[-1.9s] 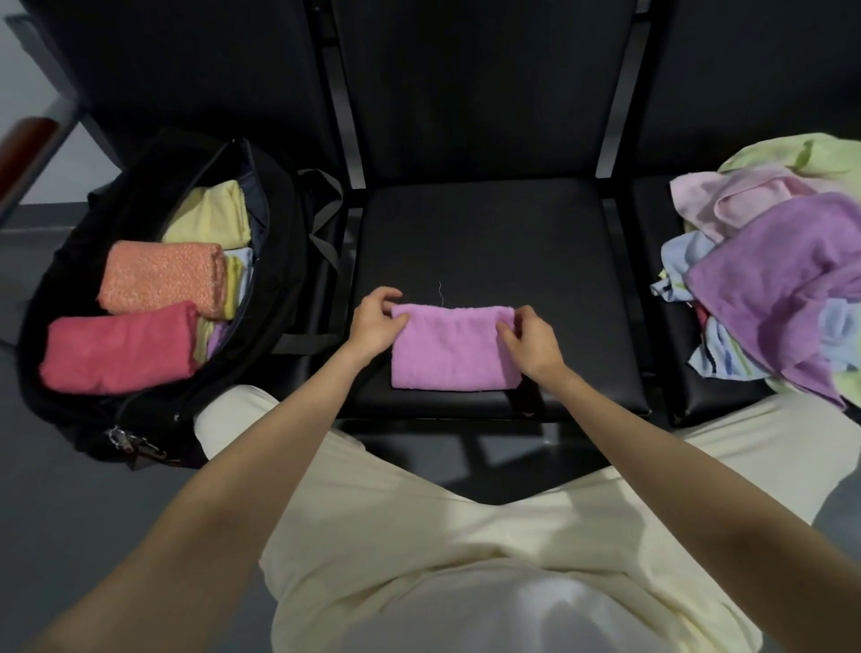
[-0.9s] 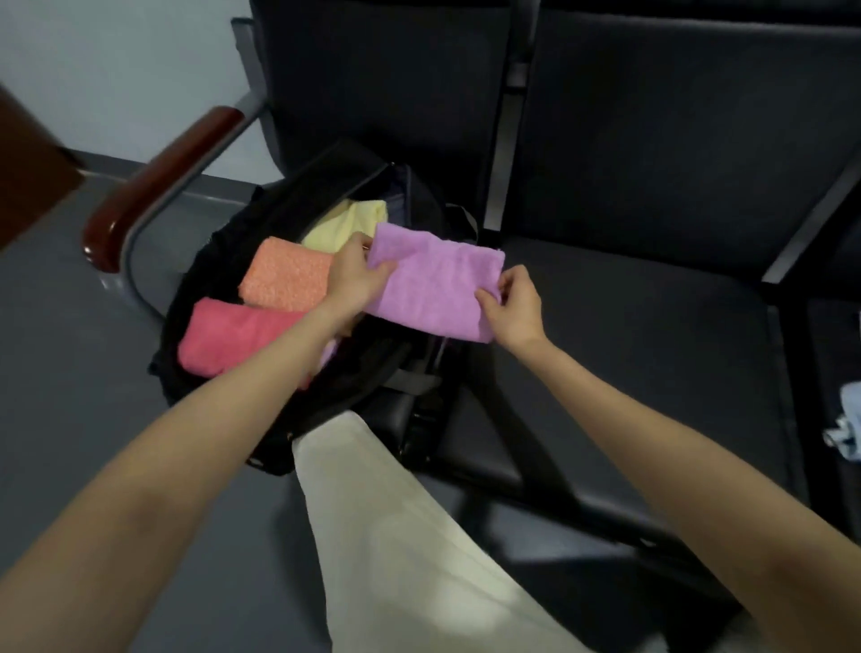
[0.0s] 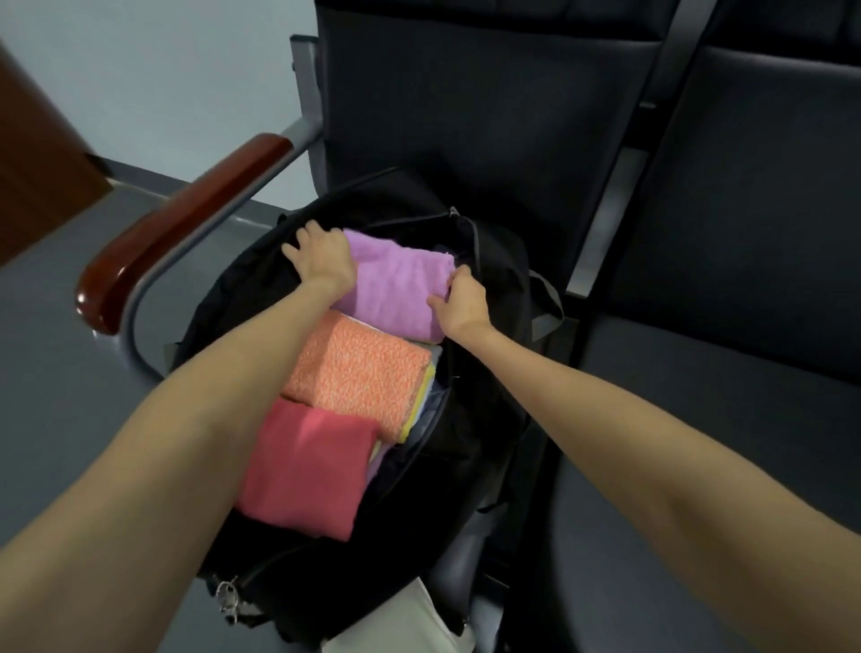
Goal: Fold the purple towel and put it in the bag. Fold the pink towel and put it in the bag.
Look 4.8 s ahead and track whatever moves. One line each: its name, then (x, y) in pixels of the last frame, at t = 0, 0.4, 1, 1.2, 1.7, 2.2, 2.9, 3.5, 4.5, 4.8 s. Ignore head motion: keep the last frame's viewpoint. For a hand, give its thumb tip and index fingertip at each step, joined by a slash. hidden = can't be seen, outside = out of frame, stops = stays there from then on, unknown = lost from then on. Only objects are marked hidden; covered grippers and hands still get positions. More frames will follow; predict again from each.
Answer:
purple towel: (396, 285) (402, 290) (380, 277) stops
bright purplish-pink towel: outside outside outside outside outside outside outside (767, 622) (718, 611) (718, 606)
left hand: (342, 263)/(330, 244) (364, 295)/(348, 255) (772, 455)/(755, 378) outside outside outside (843, 560)/(849, 559) outside (580, 601)/(574, 581) (684, 578)/(665, 543)
right hand: (430, 298)/(449, 284) (487, 344)/(496, 310) outside outside outside outside outside outside outside/(771, 622) (812, 642)/(796, 618)

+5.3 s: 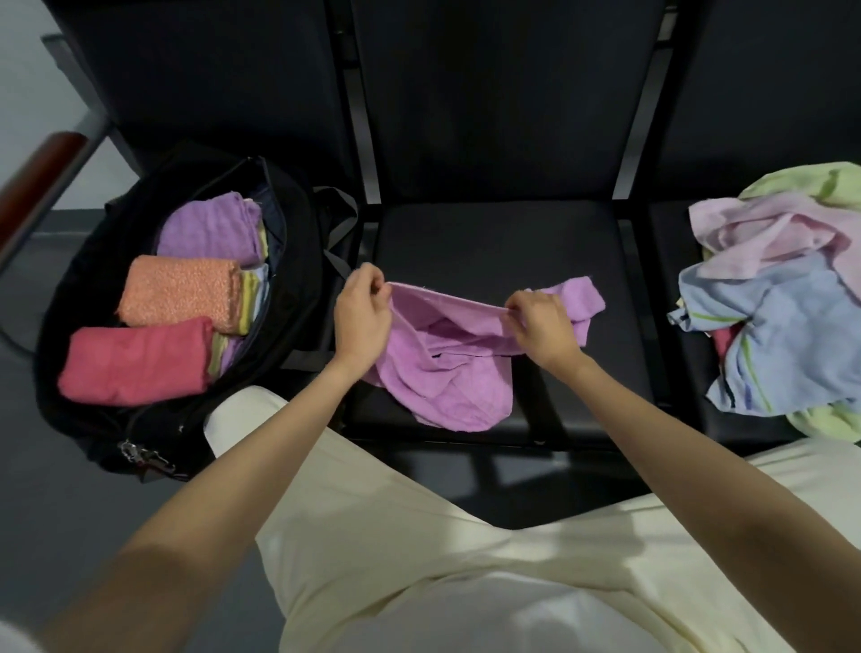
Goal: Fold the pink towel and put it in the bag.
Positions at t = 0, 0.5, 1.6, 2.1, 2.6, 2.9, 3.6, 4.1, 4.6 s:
bright purplish-pink towel: (457, 347) (440, 349) (423, 340) (420, 339) (436, 344) (447, 344) (474, 261) (489, 265) (511, 155)
left hand: (381, 287)/(380, 292) (321, 302)/(325, 300) (323, 311)/(320, 318) (326, 330)/(322, 323) (350, 328)/(349, 335) (352, 334)/(348, 338) (268, 109)/(275, 113) (309, 94)/(316, 99) (328, 26)/(350, 37)
right hand: (515, 314)/(514, 318) (553, 319)/(551, 332) (459, 339)/(456, 339) (433, 346)/(442, 341) (477, 324)/(478, 329) (544, 292)/(540, 294) (661, 179)/(683, 176) (689, 146)/(678, 141) (697, 97)/(697, 88)

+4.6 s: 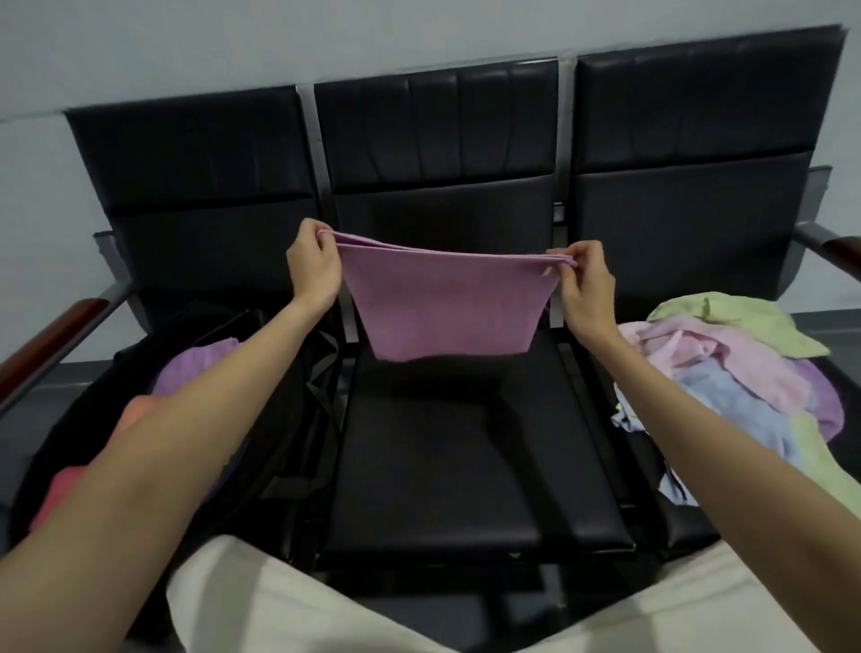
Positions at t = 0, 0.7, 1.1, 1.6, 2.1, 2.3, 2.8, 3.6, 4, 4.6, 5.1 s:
bright purplish-pink towel: (448, 302) (453, 441) (450, 444) (450, 438) (449, 443) (448, 443) (451, 444) (457, 446) (476, 443) (443, 453) (441, 450)
left hand: (320, 231)/(335, 236) (344, 514)/(346, 519) (421, 539)/(418, 515) (518, 514)/(521, 508) (520, 512)/(502, 518) (521, 522)/(498, 512) (523, 526)/(499, 513) (530, 530)/(512, 517) (520, 518)/(507, 522) (398, 533)/(391, 535) (398, 558)/(400, 530)
right hand: (564, 262)/(563, 257) (543, 496)/(543, 496) (541, 516)/(543, 510) (543, 470)/(548, 475) (514, 380)/(531, 381) (513, 382)/(533, 380) (521, 383)/(525, 374) (536, 377)/(545, 376) (531, 348)/(539, 353) (428, 368)/(429, 371) (449, 474)/(456, 470)

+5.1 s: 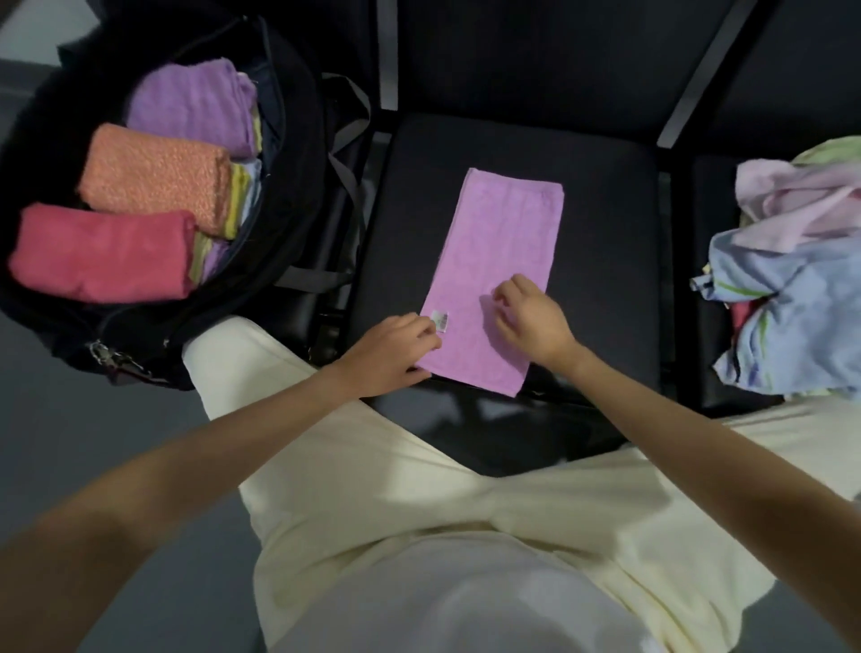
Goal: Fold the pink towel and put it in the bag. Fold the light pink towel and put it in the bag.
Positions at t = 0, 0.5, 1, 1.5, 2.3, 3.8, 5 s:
bright purplish-pink towel: (492, 276) (494, 281) (506, 291) (502, 283) (504, 309) (176, 225) (96, 246)
left hand: (423, 373)/(429, 349) (445, 389)/(440, 350) (450, 330)/(449, 328) (456, 298)/(448, 274) (455, 337)/(466, 333) (97, 205)/(77, 204) (388, 222)/(376, 173)
right hand: (495, 305)/(502, 301) (510, 383)/(506, 370) (554, 336)/(564, 328) (548, 306)/(560, 290) (554, 343)/(563, 350) (208, 228)/(230, 225) (489, 253)/(511, 202)

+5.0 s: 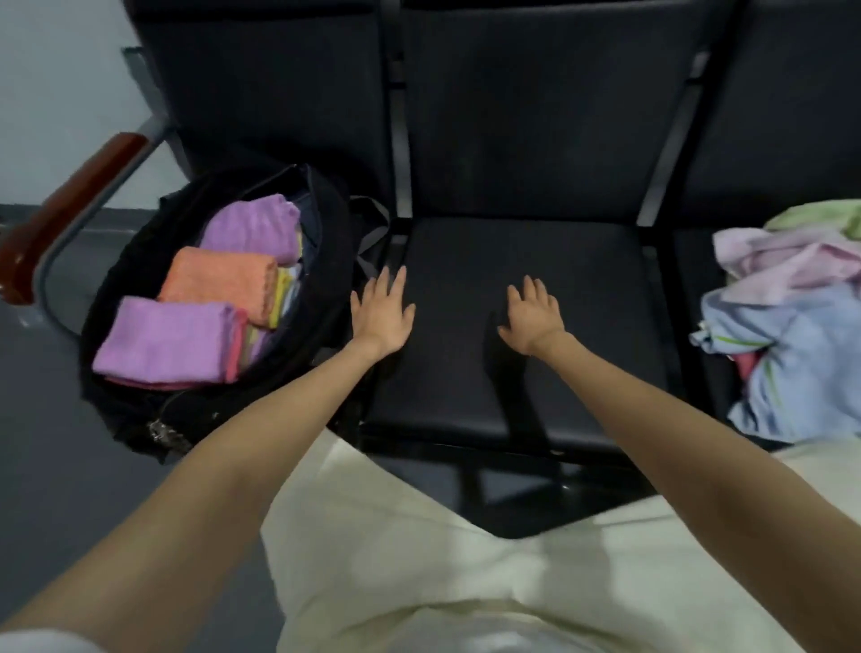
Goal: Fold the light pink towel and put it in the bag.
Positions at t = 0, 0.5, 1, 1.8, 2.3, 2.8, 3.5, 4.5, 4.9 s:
light pink towel: (787, 261) (787, 261) outside (813, 240) (661, 289) (544, 336) (546, 339) (521, 343) (530, 346)
left hand: (411, 303)/(400, 265) (671, 319)/(675, 281) (847, 271)/(857, 248) (843, 149)/outside (667, 170)/(687, 170) (426, 287)/(430, 273) (417, 301)/(426, 291) (380, 349)/(379, 349) (413, 344)/(418, 344)
right hand: (499, 323)/(514, 280) (808, 361)/(841, 334) outside outside (771, 288)/(760, 289) (648, 374)/(648, 379) (494, 372)/(490, 366) (551, 394)/(562, 399) (574, 394)/(582, 400)

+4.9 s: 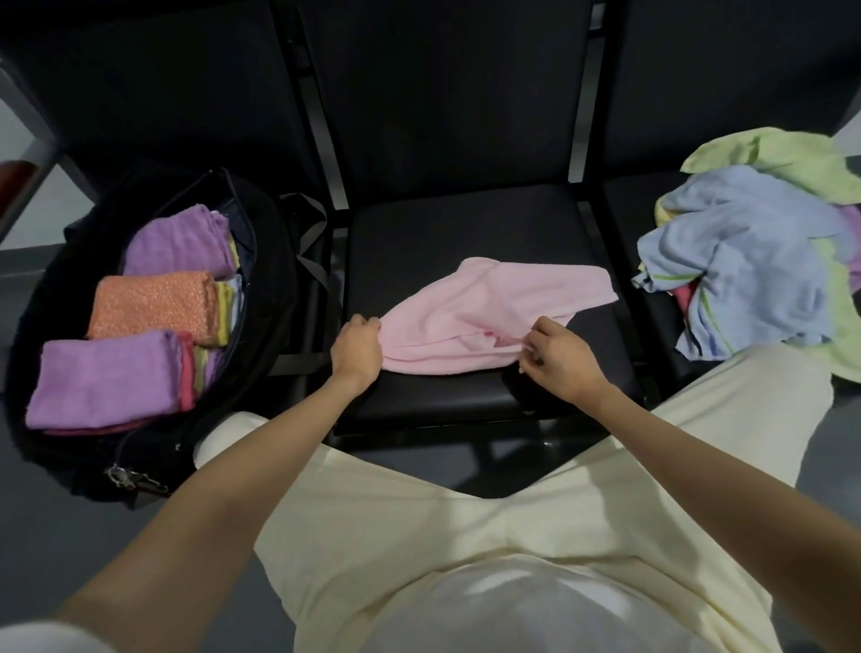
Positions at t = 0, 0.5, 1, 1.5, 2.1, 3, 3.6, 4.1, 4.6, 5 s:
light pink towel: (482, 316) (475, 316) (454, 293) (468, 263) (459, 217) (458, 217) (456, 318) (454, 312) (454, 308) (448, 312)
left hand: (366, 337)/(372, 335) (340, 320)/(346, 321) (314, 214)/(308, 204) (311, 175)/(321, 162) (228, 93)/(229, 72) (309, 228)/(331, 219) (347, 400)/(361, 395) (537, 377)/(531, 369) (531, 376)/(529, 374) (526, 390)/(528, 386)
right hand: (529, 354)/(536, 358) (538, 347)/(543, 344) (571, 294)/(570, 286) (616, 227)/(623, 237) (644, 111)/(651, 86) (610, 228)/(598, 219) (564, 370)/(555, 368) (545, 365)/(552, 361) (559, 250)/(557, 253) (540, 255)/(553, 243)

